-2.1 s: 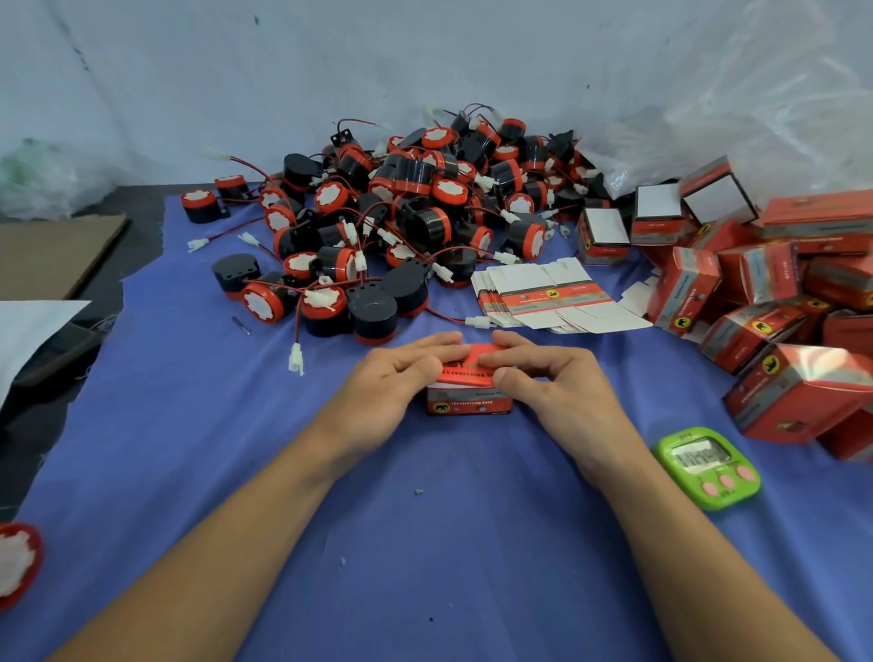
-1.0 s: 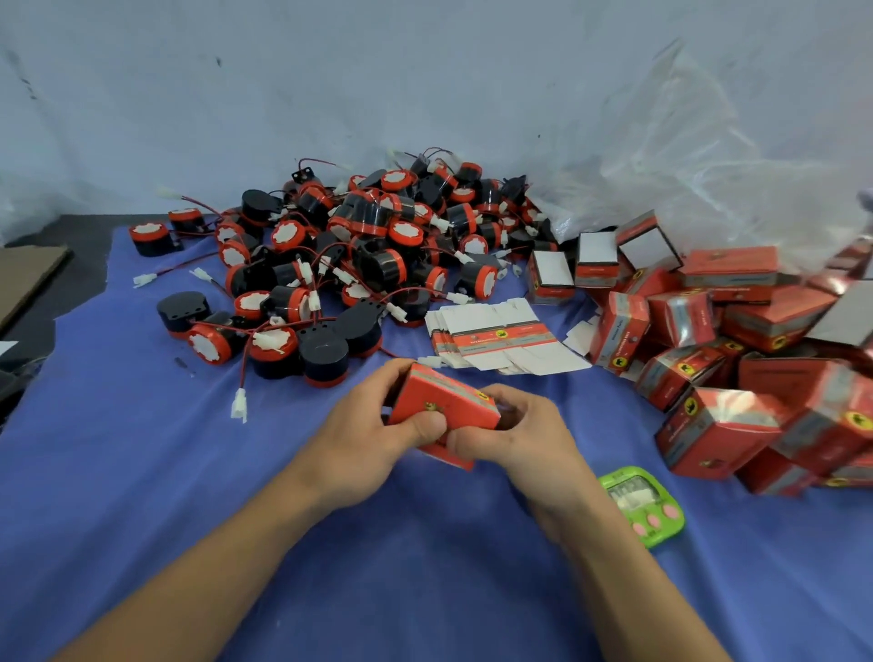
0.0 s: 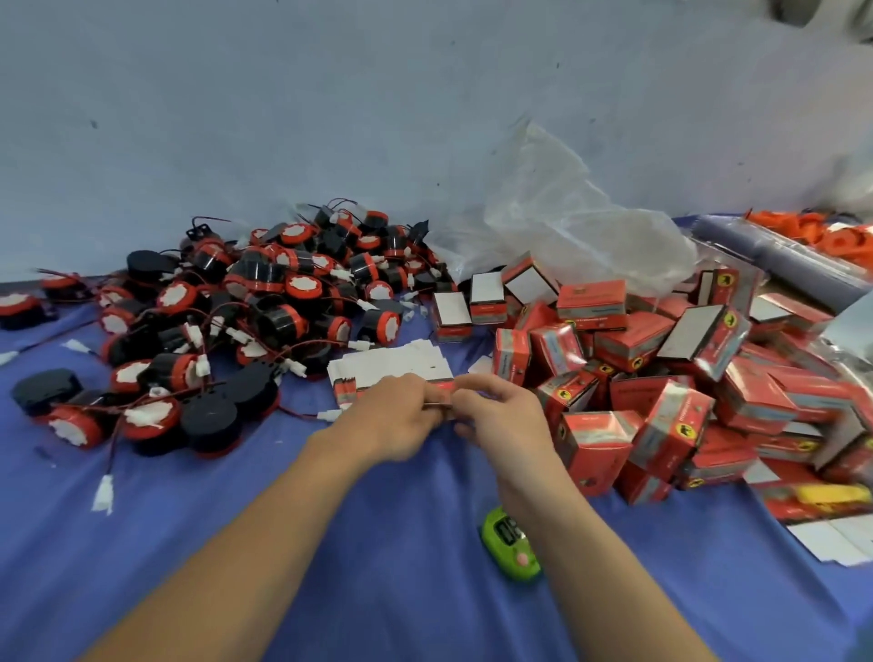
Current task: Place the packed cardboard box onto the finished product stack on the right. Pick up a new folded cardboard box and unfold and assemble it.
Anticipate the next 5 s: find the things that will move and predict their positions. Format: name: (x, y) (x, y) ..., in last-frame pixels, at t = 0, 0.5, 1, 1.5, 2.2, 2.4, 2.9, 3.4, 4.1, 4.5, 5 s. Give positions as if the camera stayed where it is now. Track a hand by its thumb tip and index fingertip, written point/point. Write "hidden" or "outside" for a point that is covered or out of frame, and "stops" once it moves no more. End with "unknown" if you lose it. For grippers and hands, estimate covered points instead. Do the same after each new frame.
red and white folding cardboard box: (402, 381) (400, 397) (282, 421) (290, 478) (293, 485) (292, 487) (302, 440) (281, 445) (303, 434) (271, 434) (261, 439)
left hand: (440, 407)/(459, 415) (392, 463)/(449, 438) (242, 409)/(263, 399) (274, 522)/(320, 450) (279, 518)/(330, 438) (266, 528)/(336, 444) (289, 432)/(275, 463) (277, 437)/(256, 471) (260, 396)/(247, 365) (277, 398)/(308, 397) (246, 415)/(298, 401)
right hand: (450, 399)/(446, 385) (429, 415)/(418, 397) (351, 443)/(308, 410) (347, 482)/(302, 467) (346, 487)/(301, 471) (358, 482)/(308, 471) (333, 445)/(342, 385) (316, 459)/(303, 416) (346, 415)/(332, 444) (275, 500)/(280, 413) (244, 522)/(296, 371)

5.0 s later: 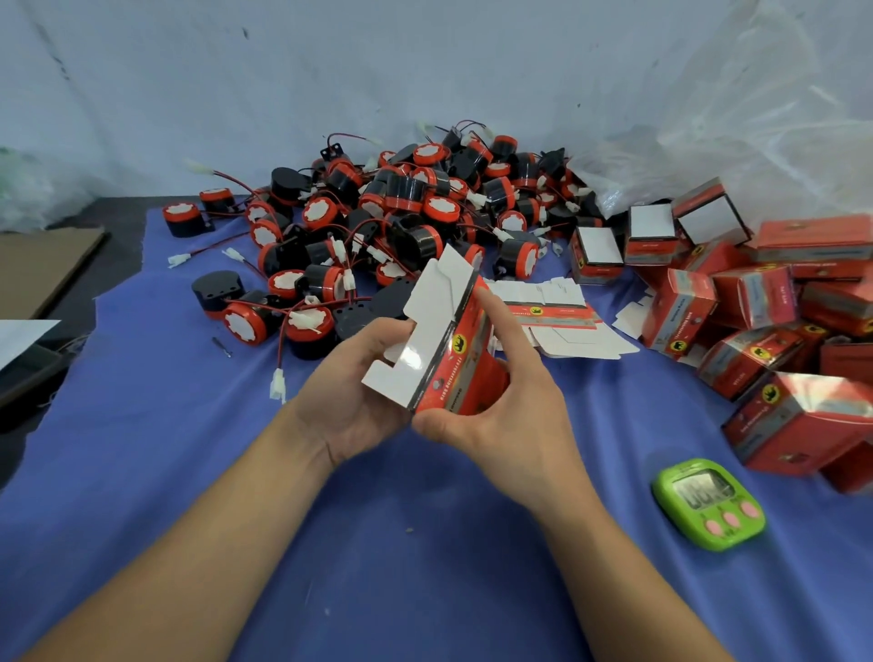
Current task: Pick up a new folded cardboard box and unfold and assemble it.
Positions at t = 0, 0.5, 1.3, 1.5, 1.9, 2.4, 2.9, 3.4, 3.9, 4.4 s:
red and white folding cardboard box: (447, 347) (448, 352) (447, 378) (443, 387) (418, 387) (419, 390) (434, 398) (441, 406) (459, 419) (451, 434)
left hand: (418, 324)/(467, 317) (442, 356)/(461, 329) (424, 347)/(457, 333) (439, 344)/(469, 342) (399, 332)/(423, 306) (409, 328)/(424, 310) (405, 324)/(411, 346) (428, 368)/(418, 349) (451, 352)/(468, 327) (438, 402)/(470, 363)
right hand: (417, 430)/(474, 283) (425, 421)/(497, 276) (454, 378)/(487, 288) (475, 358)/(482, 319) (493, 396)/(456, 332) (440, 373)/(458, 332) (456, 353)/(455, 340) (472, 365)/(466, 355) (486, 363)/(462, 348) (467, 383)/(444, 368)

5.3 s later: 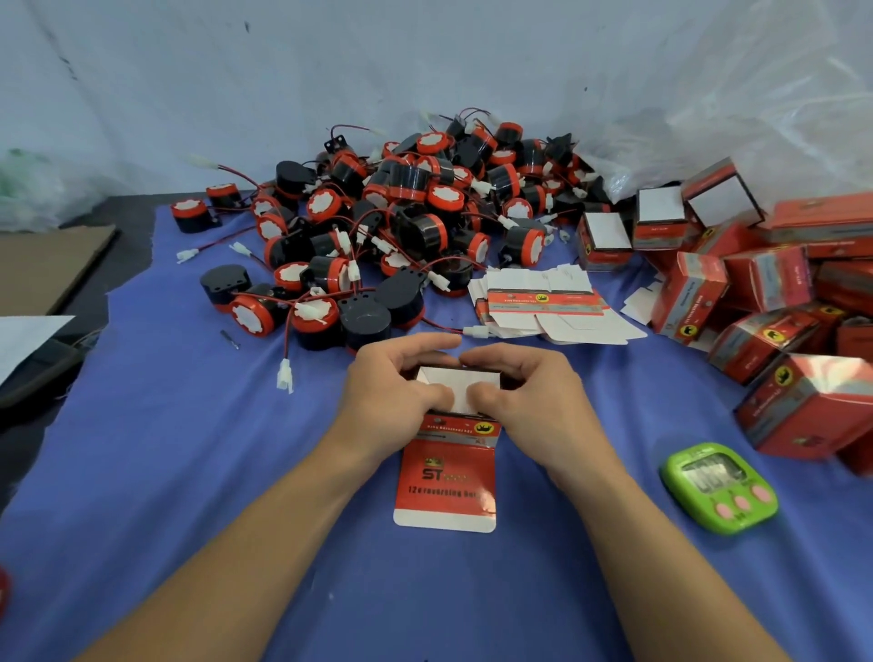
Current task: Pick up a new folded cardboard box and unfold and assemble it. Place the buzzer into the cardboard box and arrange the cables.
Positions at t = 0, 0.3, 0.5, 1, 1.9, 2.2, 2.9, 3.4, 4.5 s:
red and white folding cardboard box: (456, 429) (453, 425) (454, 426) (486, 330) (466, 368) (470, 378) stops
black and red wired buzzer: (366, 321) (366, 321) (366, 321) (366, 321) (366, 321) (372, 326) (530, 300) (534, 298) (497, 297)
left hand: (451, 397)/(461, 340) (439, 359)/(462, 341) (440, 351)/(461, 339) (427, 319)/(408, 263) (398, 327)/(409, 298) (391, 346)/(361, 287) (493, 273)/(521, 293) (456, 368)/(444, 295) (456, 376)/(449, 303)
right hand: (475, 391)/(457, 361) (477, 368)/(458, 355) (474, 371)/(458, 360) (499, 352)/(501, 315) (492, 368)/(483, 360) (488, 361)/(479, 347) (490, 339)/(555, 252) (495, 330)/(532, 340) (480, 332)/(513, 292)

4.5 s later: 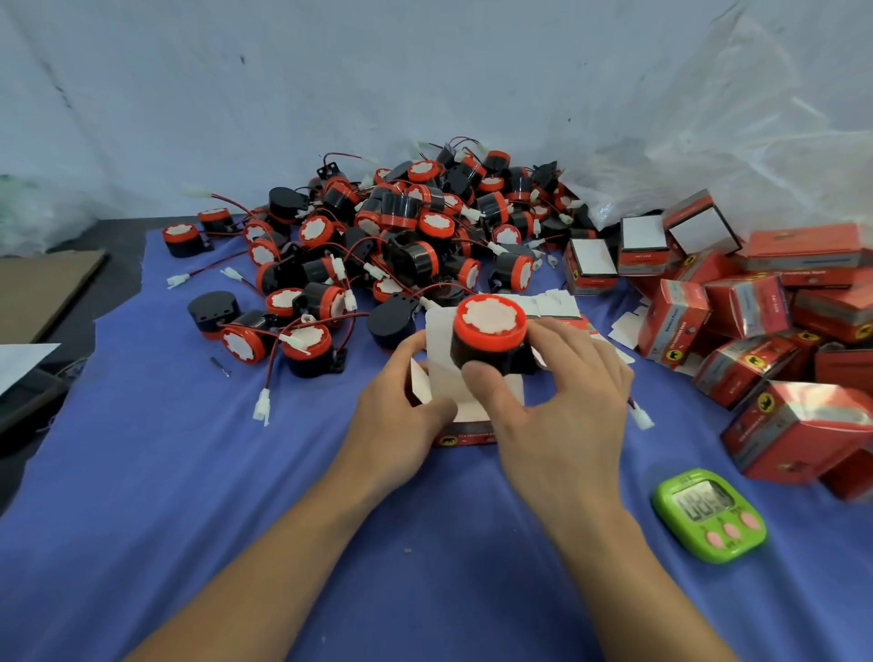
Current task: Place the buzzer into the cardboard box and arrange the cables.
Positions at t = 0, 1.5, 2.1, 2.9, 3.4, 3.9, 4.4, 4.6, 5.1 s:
black and red wired buzzer: (488, 334) (453, 395) stops
left hand: (448, 404)/(440, 330) (459, 386)/(438, 328) (464, 400)/(453, 347) stops
right hand: (472, 364)/(503, 322) (537, 369)/(567, 329) (520, 378)/(522, 369) (504, 399)/(487, 403) (507, 418)/(480, 402) (479, 400)/(471, 397) (505, 419)/(475, 371) (502, 405)/(486, 392) (509, 406)/(456, 386)

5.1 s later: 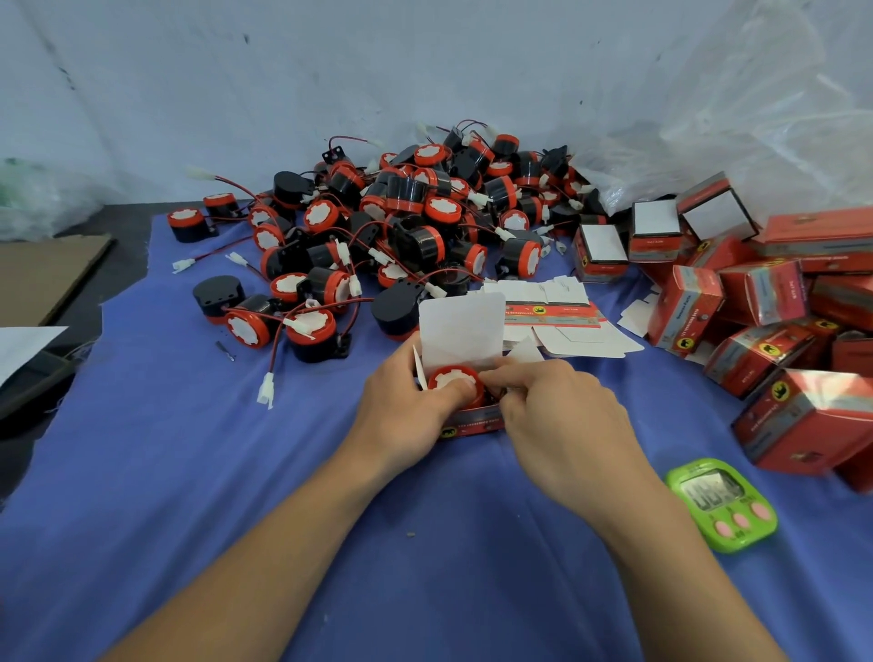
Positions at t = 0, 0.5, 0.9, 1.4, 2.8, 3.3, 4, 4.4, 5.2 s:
right hand: (515, 392)/(461, 372) (523, 421)/(465, 404) (536, 401)/(489, 404) (512, 362)/(504, 333) (527, 372)/(504, 391) (512, 382)/(497, 392) (505, 382)/(492, 386) (488, 377)/(477, 368) (479, 392)/(476, 353)

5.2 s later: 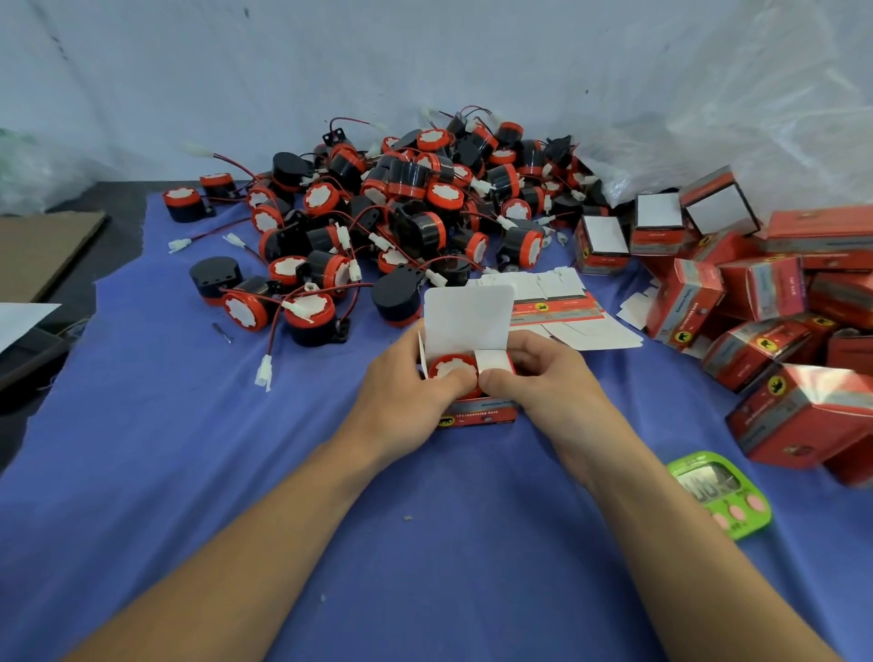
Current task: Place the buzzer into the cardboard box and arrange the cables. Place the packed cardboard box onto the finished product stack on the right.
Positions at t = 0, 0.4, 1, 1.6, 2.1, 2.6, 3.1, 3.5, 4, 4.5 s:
red and white folding cardboard box: (472, 382) (469, 383) (472, 388) (476, 398) stops
left hand: (474, 364)/(462, 316) (416, 341)/(450, 325) (450, 363)/(454, 315) (450, 377)/(474, 360) (466, 410)/(476, 368) (460, 390)/(476, 360) (461, 393)/(476, 364) (460, 380)/(477, 366) (461, 394)/(482, 370) (468, 390)/(453, 329)
right hand: (478, 380)/(477, 340) (472, 381)/(475, 343) (486, 374)/(473, 346) (502, 375)/(489, 359) (499, 419)/(488, 374) (500, 392)/(488, 368) (495, 401)/(491, 369) (503, 384)/(491, 373) (500, 392)/(492, 374) (504, 409)/(490, 372)

